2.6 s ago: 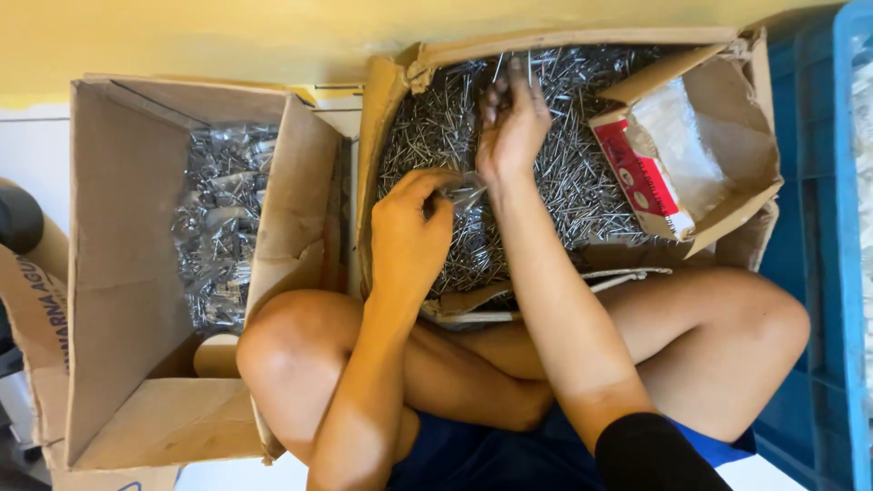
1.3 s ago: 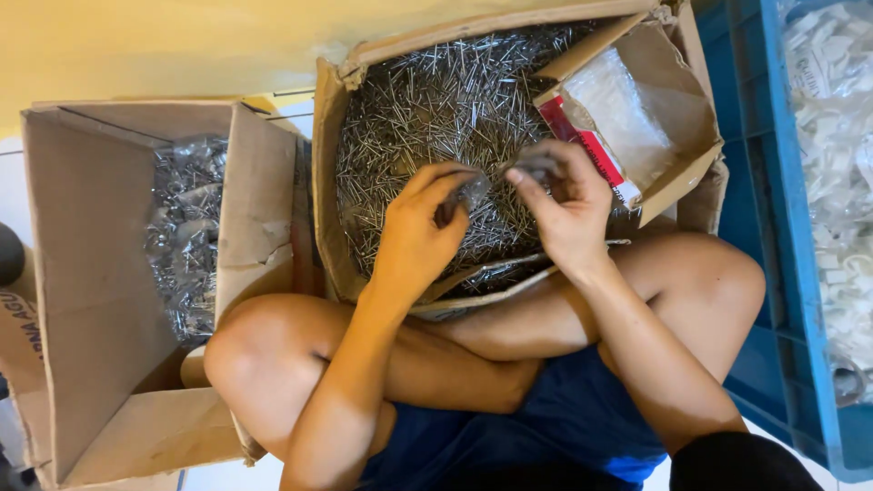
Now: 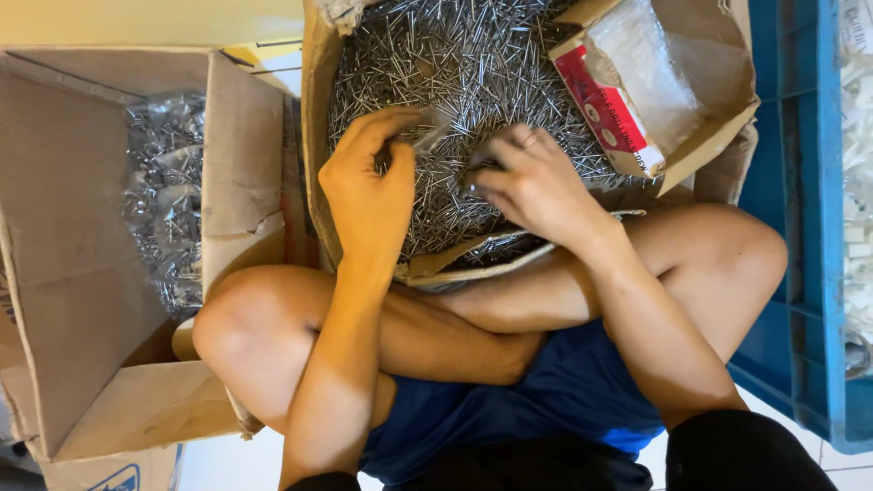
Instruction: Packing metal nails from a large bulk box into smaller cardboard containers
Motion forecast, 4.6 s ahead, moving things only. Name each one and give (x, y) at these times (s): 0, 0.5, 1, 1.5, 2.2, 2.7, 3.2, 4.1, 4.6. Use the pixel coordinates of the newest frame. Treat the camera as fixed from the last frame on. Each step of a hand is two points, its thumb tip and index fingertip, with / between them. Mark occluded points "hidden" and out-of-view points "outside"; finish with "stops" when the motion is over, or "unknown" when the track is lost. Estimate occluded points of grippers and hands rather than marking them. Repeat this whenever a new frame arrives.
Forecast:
small clear plastic bag: (427, 132) (454, 139) (473, 146) (472, 154) (460, 141) (460, 143) (460, 142) (480, 155) (480, 149)
left hand: (400, 140)/(421, 119) (427, 150)/(448, 128) (448, 162)/(471, 140) (463, 163)/(483, 134) (434, 148)/(453, 130) (434, 147)/(454, 130) (437, 148)/(453, 130) (473, 164)/(486, 139) (460, 163)/(480, 141)
right hand: (483, 194)/(477, 184) (508, 142)/(516, 115) (513, 134)/(523, 111) (496, 154)/(483, 148) (518, 202)/(515, 182) (526, 195)/(530, 177) (529, 156)/(537, 140) (488, 170)/(490, 143) (504, 174)/(516, 149)

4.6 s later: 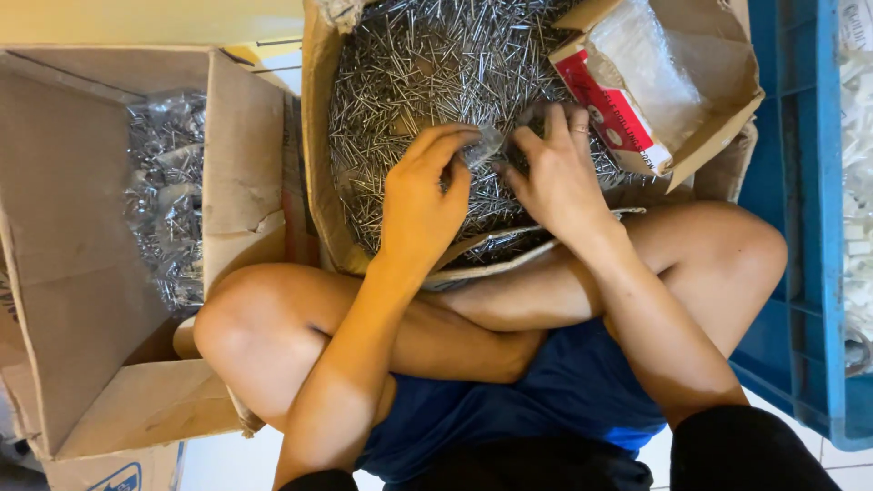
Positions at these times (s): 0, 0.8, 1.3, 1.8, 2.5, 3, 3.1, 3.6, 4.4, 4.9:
small clear plastic bag: (480, 146) (480, 147) (482, 150) (481, 141) (507, 145) (480, 145) (480, 144) (468, 144) (483, 145) (476, 141)
left hand: (460, 160)/(479, 138) (462, 164)/(482, 142) (468, 165)/(484, 140) (461, 160)/(476, 132) (496, 172)/(502, 135) (486, 165)/(487, 125) (479, 166)/(485, 122) (454, 162)/(468, 147) (470, 162)/(491, 131) (460, 156)/(482, 130)
right hand: (504, 171)/(516, 146) (533, 123)/(538, 100) (507, 154)/(515, 140) (505, 135)/(514, 119) (531, 145)/(515, 126) (491, 154)/(496, 150) (493, 154)/(494, 154) (495, 178)/(509, 142) (518, 134)/(525, 110) (509, 139)/(508, 119)

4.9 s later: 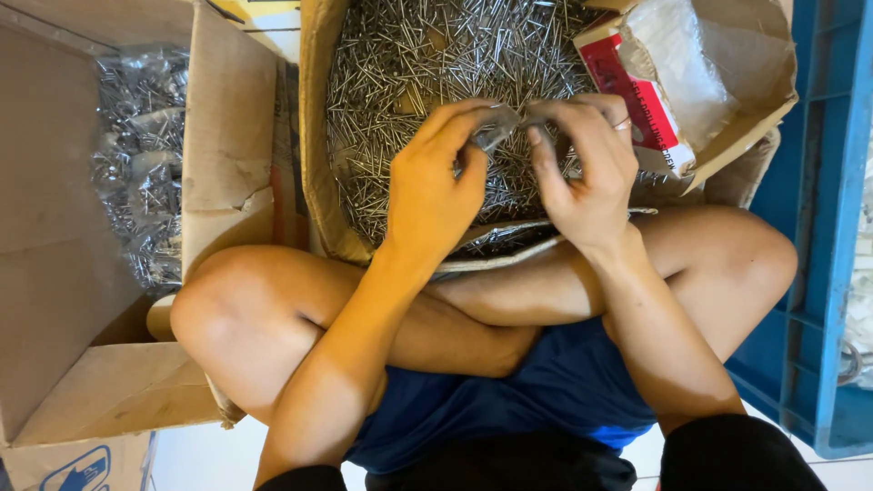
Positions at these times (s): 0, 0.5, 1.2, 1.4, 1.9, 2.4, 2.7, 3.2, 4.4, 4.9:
small clear plastic bag: (494, 128) (487, 126) (487, 123) (487, 122) (486, 124) (490, 126) (499, 129) (505, 136) (420, 92) (414, 88)
left hand: (474, 144)/(501, 116) (462, 135)/(492, 116) (464, 131)/(490, 108) (462, 131)/(486, 107) (463, 133)/(489, 108) (470, 136)/(494, 109) (481, 143)/(504, 115) (498, 151)/(509, 116) (392, 115)/(417, 66) (382, 115)/(410, 62)
right hand: (532, 129)/(532, 106) (499, 188)/(499, 166) (510, 215)/(501, 198) (508, 203)/(505, 184) (540, 115)/(538, 87) (546, 124)/(562, 73) (562, 105)/(600, 59) (523, 141)/(527, 114) (494, 157)/(521, 156) (546, 113)/(546, 92)

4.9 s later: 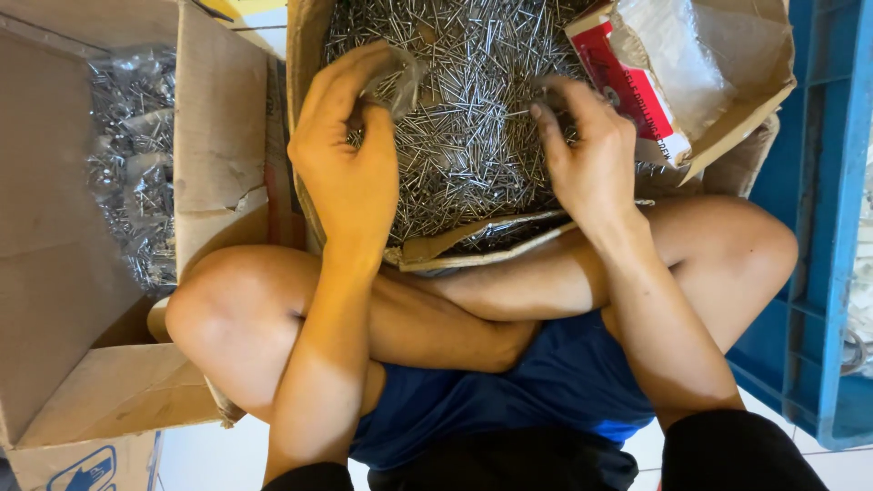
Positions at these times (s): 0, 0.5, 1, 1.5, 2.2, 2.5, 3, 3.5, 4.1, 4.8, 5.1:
small clear plastic bag: (398, 82) (477, 118) (491, 137) (493, 138) (489, 139) (448, 114) (403, 86) (406, 91) (437, 104) (458, 113) (492, 138)
metal nail: hidden hidden hidden hidden hidden hidden hidden hidden (535, 86) (535, 83) (511, 124)
left hand: (367, 110)/(393, 55) (452, 130)/(486, 95) (486, 151)/(509, 108) (484, 150)/(510, 105) (473, 144)/(494, 132) (422, 114)/(452, 100) (367, 116)/(398, 72) (369, 118)/(404, 76) (401, 123)/(436, 94) (428, 126)/(457, 101) (475, 151)/(500, 125)
right hand: (537, 105)/(536, 83) (544, 121)/(559, 101) (522, 144)/(514, 128) (522, 136)/(517, 129) (521, 141)/(515, 138) (520, 133)/(524, 113) (458, 185)/(513, 139) (507, 135)/(535, 122) (541, 94)/(544, 68) (548, 93)/(542, 81) (540, 121)/(516, 114)

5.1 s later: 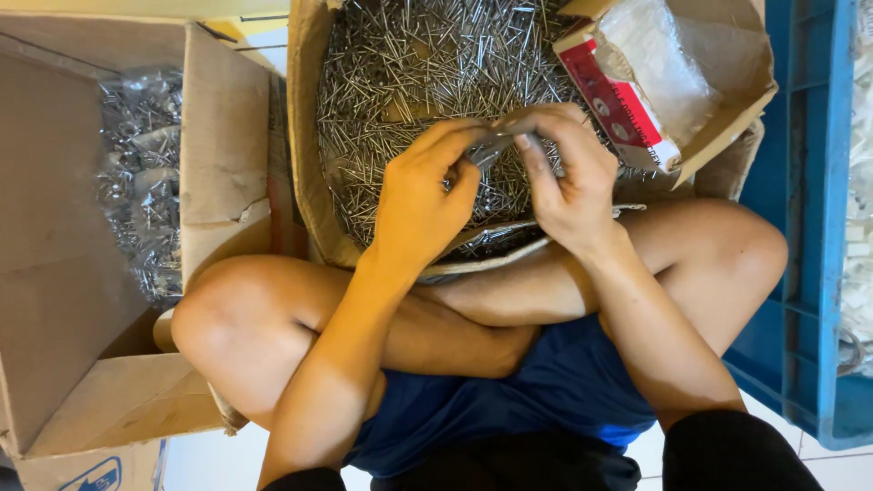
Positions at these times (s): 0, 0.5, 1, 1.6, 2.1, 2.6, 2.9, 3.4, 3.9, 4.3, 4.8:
left hand: (469, 159)/(492, 135) (466, 159)/(489, 126) (468, 165)/(486, 90) (456, 155)/(482, 138) (461, 156)/(481, 128) (468, 170)/(503, 141) (468, 175)/(508, 149) (467, 170)/(493, 162) (468, 171)/(499, 115) stops
right hand: (529, 131)/(506, 124) (505, 143)/(500, 140) (499, 140)/(500, 138) (499, 134)/(538, 106) (506, 128)/(524, 124) (532, 114)/(531, 103) (537, 107)/(535, 82) (502, 174)/(487, 166) (504, 156)/(496, 141) (502, 143)/(501, 130) (495, 150)/(502, 135)

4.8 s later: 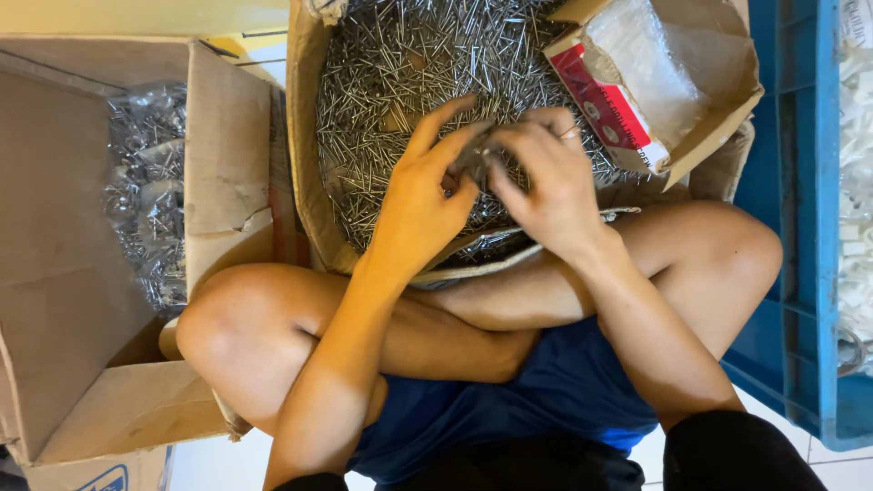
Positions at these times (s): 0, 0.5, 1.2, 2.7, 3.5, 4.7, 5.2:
small clear plastic bag: (471, 157) (454, 162) (450, 164) (449, 152) (453, 152) (464, 155) (466, 147)
metal nail: hidden hidden hidden hidden hidden (495, 122) (520, 98)
left hand: (468, 176)/(491, 120) (457, 167)/(446, 66) (449, 183)/(403, 51) (439, 172)/(444, 78) (437, 169)/(449, 110) (437, 165)/(475, 138) (445, 169)/(459, 147)
right hand: (488, 156)/(493, 141) (471, 163)/(469, 153) (468, 167)/(462, 153) (466, 161)/(466, 144) (472, 164)/(477, 153) (513, 127)/(515, 112) (537, 112)/(557, 88)

